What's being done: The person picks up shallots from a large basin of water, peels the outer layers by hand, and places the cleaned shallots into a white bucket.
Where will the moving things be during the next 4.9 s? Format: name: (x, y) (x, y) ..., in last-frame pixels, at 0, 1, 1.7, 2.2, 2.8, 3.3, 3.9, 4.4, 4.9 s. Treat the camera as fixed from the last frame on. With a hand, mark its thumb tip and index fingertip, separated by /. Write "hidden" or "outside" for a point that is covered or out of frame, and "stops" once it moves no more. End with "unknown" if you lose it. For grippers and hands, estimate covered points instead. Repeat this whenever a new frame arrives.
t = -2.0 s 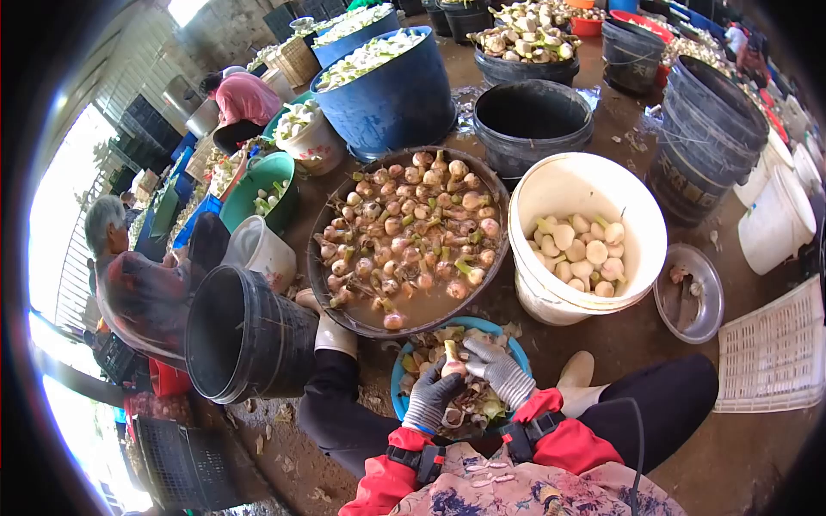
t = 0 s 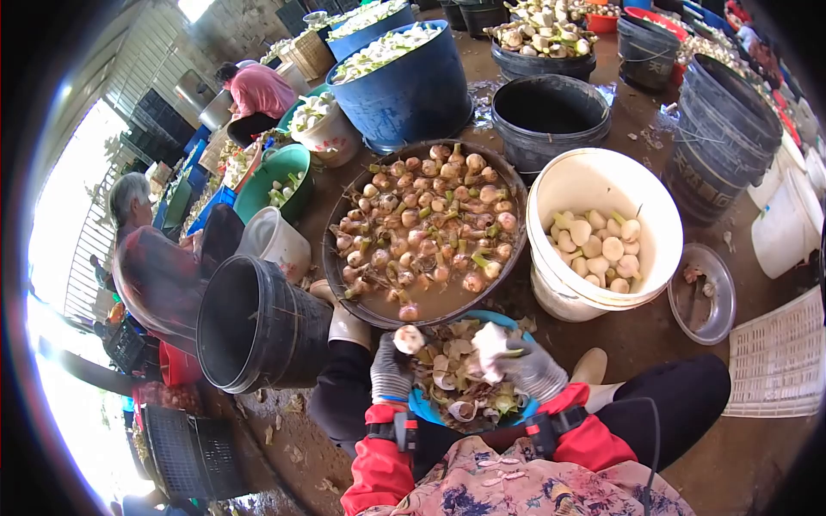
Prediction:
shallot with green stem: (409, 339) (422, 351) (624, 219) (600, 220) stops
shallot with green stem: (472, 281) (472, 281) (467, 292) (464, 298) (476, 362) (472, 362) (465, 347) (415, 372) (446, 371)
left hand: (397, 337)/(405, 333) (409, 352)/(420, 347) (476, 265)/(468, 266) (470, 301)/(457, 284) (492, 372)/(472, 341) (467, 372)/(468, 357) (457, 362)/(456, 358) (394, 357)/(418, 354) (459, 363)/(448, 360)
right hand: (493, 361)/(484, 354) (477, 387)/(463, 384) (470, 379)/(465, 374) (488, 333)/(488, 335) (494, 353)/(492, 339) (484, 352)/(477, 343) (492, 344)/(486, 335) (513, 337)/(508, 325) (466, 359)/(462, 347)

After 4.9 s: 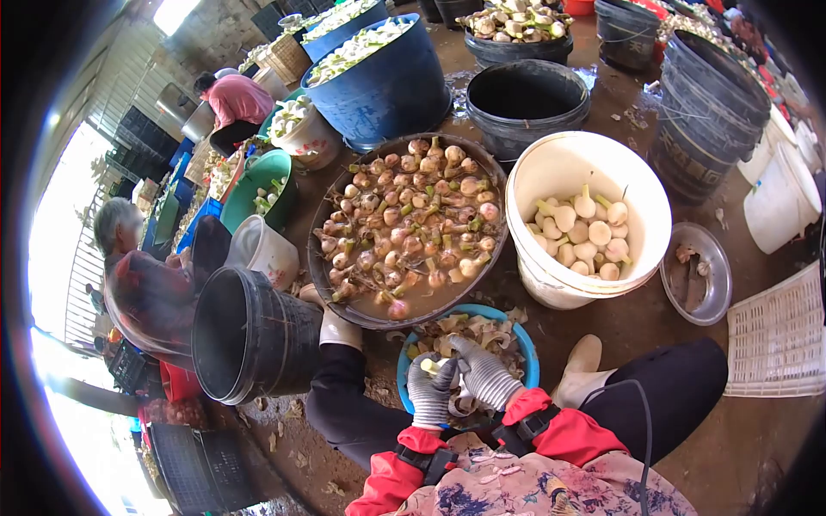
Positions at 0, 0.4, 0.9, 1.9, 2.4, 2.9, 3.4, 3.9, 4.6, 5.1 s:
shallot with green stem: (435, 369) (428, 365) (437, 341) hidden hidden hidden hidden hidden hidden hidden
shallot with green stem: (467, 267) (467, 267) (467, 267) (459, 312) (467, 347) (463, 360) (444, 365) (445, 349) (430, 364) (431, 365)
left hand: (447, 361)/(436, 358) (404, 358)/(415, 355) (412, 340)/(427, 331) (472, 323)/(458, 294) (467, 350)/(464, 333) (480, 373)/(449, 337) (419, 350)/(442, 347) (443, 347)/(431, 335) (436, 354)/(435, 355) (411, 358)/(421, 356)
right hand: (453, 357)/(448, 345) (481, 340)/(474, 316) (468, 384)/(464, 375) (486, 319)/(485, 304) (484, 340)/(479, 326) (473, 349)/(471, 327) (459, 364)/(456, 352) (453, 376)/(448, 367) (455, 365)/(451, 343) (470, 351)/(462, 330)

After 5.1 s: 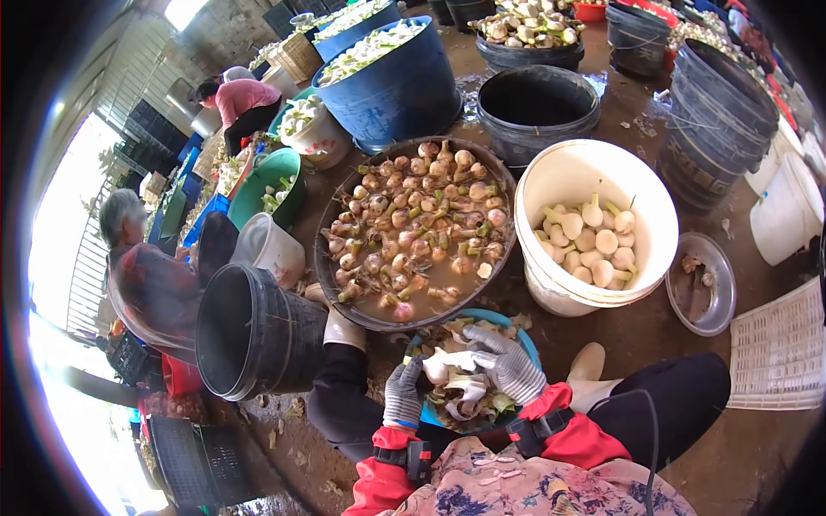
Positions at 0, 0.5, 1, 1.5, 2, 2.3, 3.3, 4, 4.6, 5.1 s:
shallot with green stem: (435, 369) (423, 333) hidden hidden hidden hidden hidden hidden hidden hidden
shallot with green stem: hidden hidden hidden (438, 321) (463, 370) (455, 362) (439, 368) (446, 350) (435, 381) (449, 379)
left hand: (415, 361)/(425, 360) (429, 338)/(431, 329) (459, 283)/(446, 273) (438, 323)/(439, 305) (475, 385)/(465, 354) (455, 370)/(447, 347) (421, 358)/(443, 355) (422, 330)/(438, 333) (410, 368)/(436, 362) (459, 374)/(441, 361)
right hand: (475, 356)/(468, 335) (473, 377)/(464, 370) (464, 377)/(454, 371) (476, 338)/(474, 330) (475, 358)/(470, 340) (476, 354)/(471, 337) (467, 363)/(460, 352) (461, 368)/(457, 361) (490, 346)/(487, 338) (457, 368)/(451, 352)

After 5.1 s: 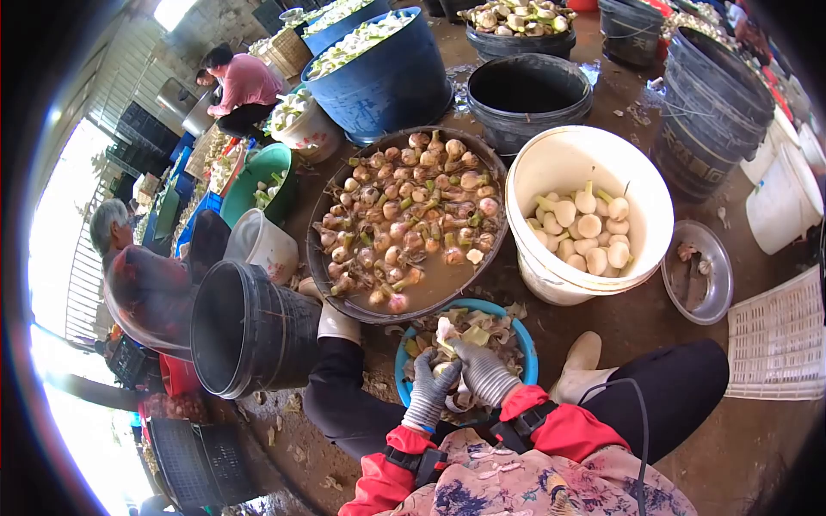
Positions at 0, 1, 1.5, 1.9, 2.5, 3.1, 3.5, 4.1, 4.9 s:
shallot with green stem: (444, 370) (430, 360) (445, 369) (425, 318) (596, 183) stops
shallot with green stem: (453, 255) (453, 255) (453, 255) (453, 255) (457, 290) (462, 338) (454, 346) (443, 343) (443, 346)
left hand: (453, 366)/(435, 353) (408, 351)/(416, 335) (448, 366)/(442, 343) (427, 304)/(433, 296) (461, 252)/(459, 250) (472, 355)/(456, 327) (448, 354)/(450, 336) (416, 322)/(436, 323) (458, 347)/(431, 328)
right hand: (451, 359)/(445, 343) (465, 368)/(470, 358) (465, 346)/(463, 324) (460, 372)/(460, 359) (470, 342)/(479, 341) (476, 332)/(477, 311) (476, 338)/(473, 316) (457, 358)/(455, 350) (450, 379)/(442, 369)

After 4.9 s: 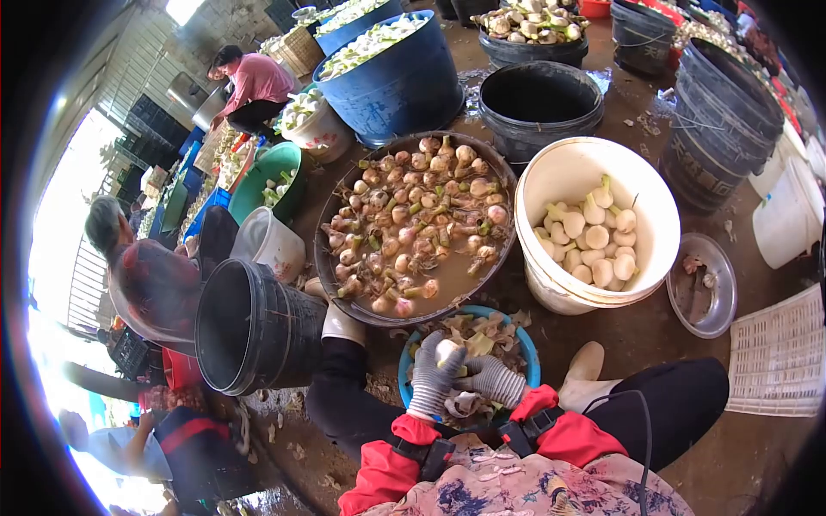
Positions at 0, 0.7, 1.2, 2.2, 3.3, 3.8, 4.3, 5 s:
shallot with green stem: (448, 353) (425, 382) (443, 373) (439, 369) (429, 341) (543, 81) hidden hidden
left hand: (462, 355)/(436, 335) (406, 367)/(421, 365) (433, 361)/(438, 359) (430, 361)/(427, 354) (405, 331)/(424, 327) (482, 171)/(488, 174) (485, 259)/(476, 258) (475, 369)/(457, 346)
right hand: (453, 386)/(446, 375) (474, 373)/(475, 351) (461, 365)/(454, 347) (454, 369)/(457, 359) (467, 375)/(462, 367) (466, 366)/(459, 355) (467, 371)/(459, 362) (477, 350)/(472, 340)

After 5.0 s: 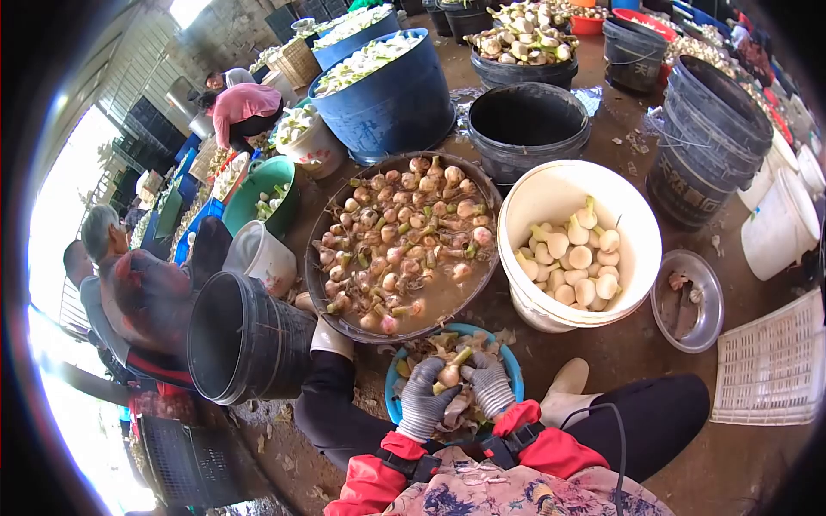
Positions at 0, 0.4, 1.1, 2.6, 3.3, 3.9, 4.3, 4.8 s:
shallot with green stem: (449, 374) (451, 376) (451, 376) (432, 395) (446, 392) (467, 284) hidden hidden
left hand: (457, 385)/(440, 363) (459, 386)/(440, 364) (462, 387)/(437, 356) (432, 384)/(436, 375) (428, 390)/(439, 376) (450, 293)/(465, 287) (457, 260)/(455, 268) (459, 289)/(457, 281)
right hand: (460, 367)/(455, 357) (463, 370)/(462, 355) (458, 366)/(453, 365) (451, 379)/(450, 364) (491, 349)/(490, 345) (454, 395)/(452, 390) (451, 379)/(452, 375) (469, 351)/(468, 348)

